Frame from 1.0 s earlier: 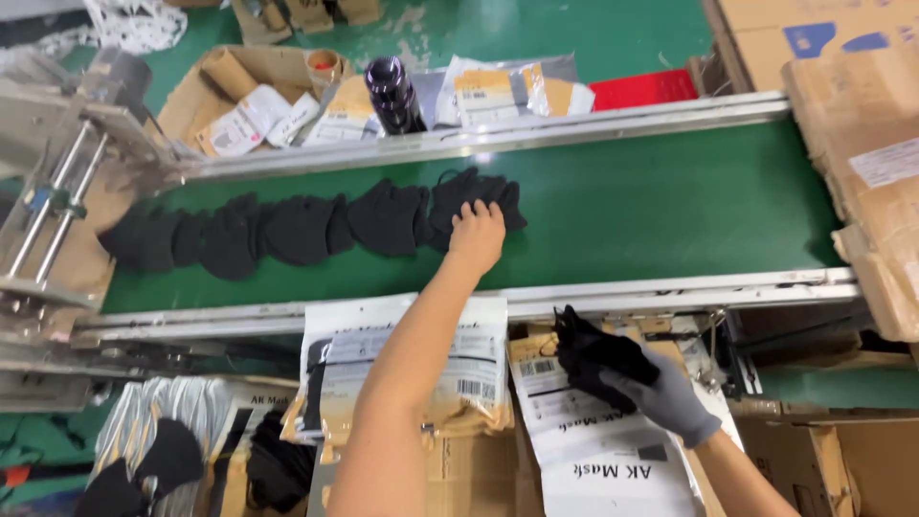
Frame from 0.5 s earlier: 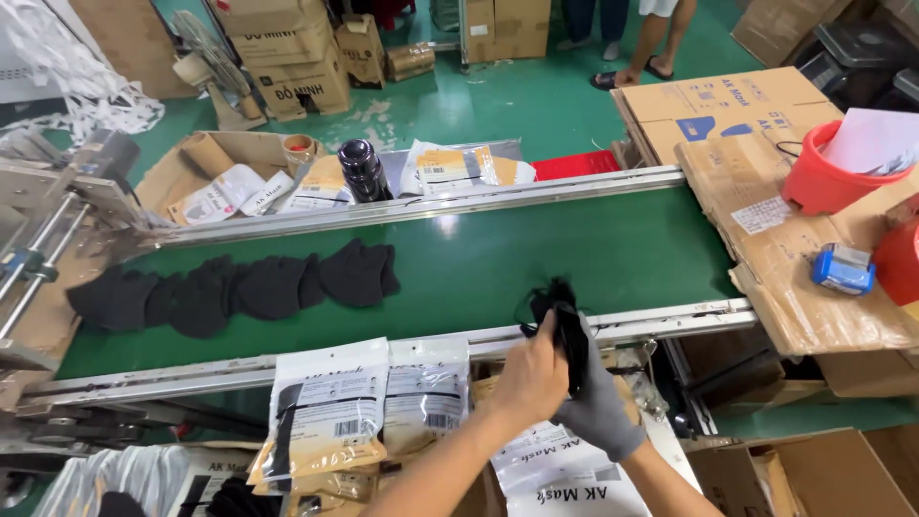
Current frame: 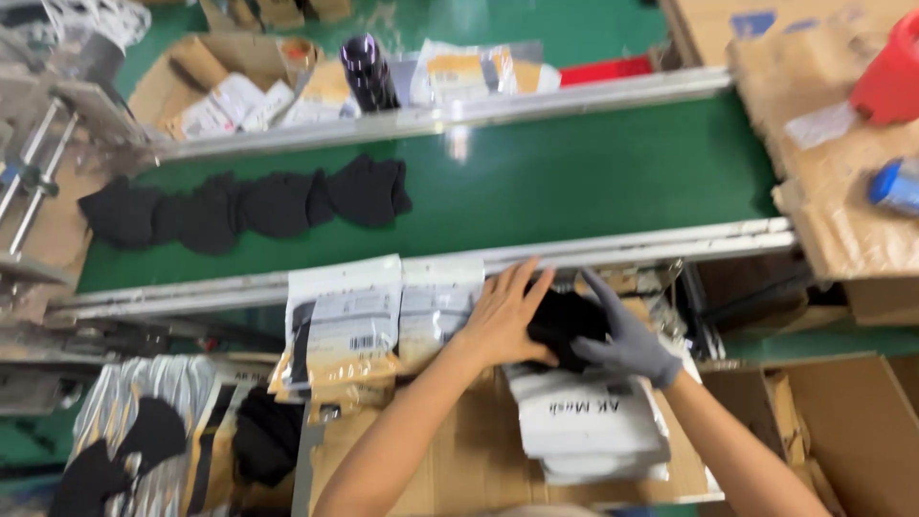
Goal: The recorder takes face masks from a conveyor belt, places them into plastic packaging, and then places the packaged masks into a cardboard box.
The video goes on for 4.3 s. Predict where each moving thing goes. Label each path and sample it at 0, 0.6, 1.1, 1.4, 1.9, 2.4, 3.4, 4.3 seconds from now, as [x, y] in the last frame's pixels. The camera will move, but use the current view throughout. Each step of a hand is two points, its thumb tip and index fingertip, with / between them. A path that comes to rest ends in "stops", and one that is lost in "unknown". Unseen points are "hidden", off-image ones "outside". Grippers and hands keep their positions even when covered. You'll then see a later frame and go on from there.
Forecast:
stack of black face masks: [569, 325] [561, 343] [575, 324] [574, 334] [612, 370] [638, 378] hidden hidden
white and orange plastic mask pouch: [553, 376] [553, 376] [534, 327] [528, 333] [538, 311] [564, 340] [587, 423] [625, 290]
left hand: [553, 360]/[547, 268] [545, 371]/[556, 274] [544, 382]/[545, 375] [543, 381]/[543, 377] [565, 318]/[567, 313] [613, 381]/[618, 345] [591, 396]/[588, 392] [347, 256]/[263, 215]
right hand: [575, 348]/[581, 273] [558, 369]/[550, 340] [596, 352]/[572, 309] [600, 351]/[580, 321] [623, 371]/[610, 349] [632, 369]/[625, 353] [611, 430]/[621, 400] [625, 298]/[618, 278]

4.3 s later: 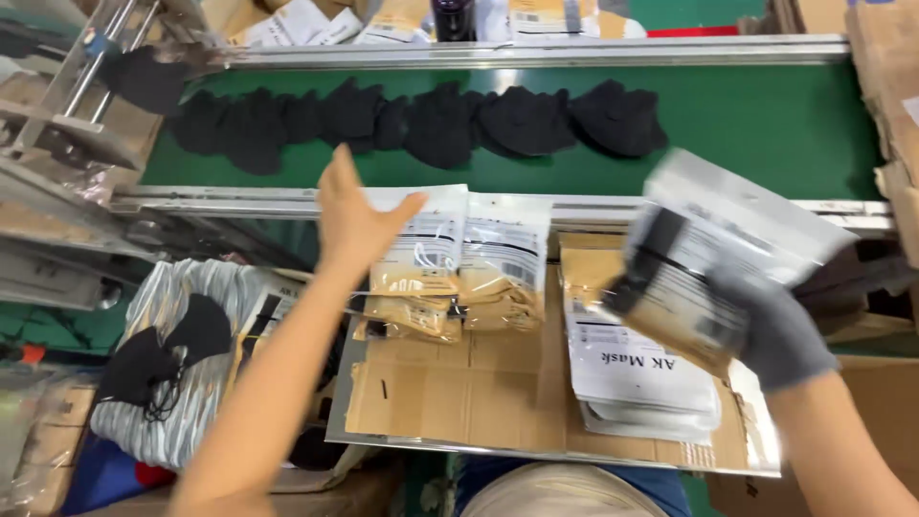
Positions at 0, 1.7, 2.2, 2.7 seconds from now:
white and orange plastic mask pouch: [711, 261] outside [822, 512] [833, 439]
stack of packaged masks: [416, 247] outside [834, 443] [827, 387]
left hand: [419, 198]/[341, 147] outside [753, 426]/[825, 440] [834, 435]/[866, 399]
right hand: [709, 270]/[699, 250] outside [791, 488]/outside [756, 462]/[787, 449]

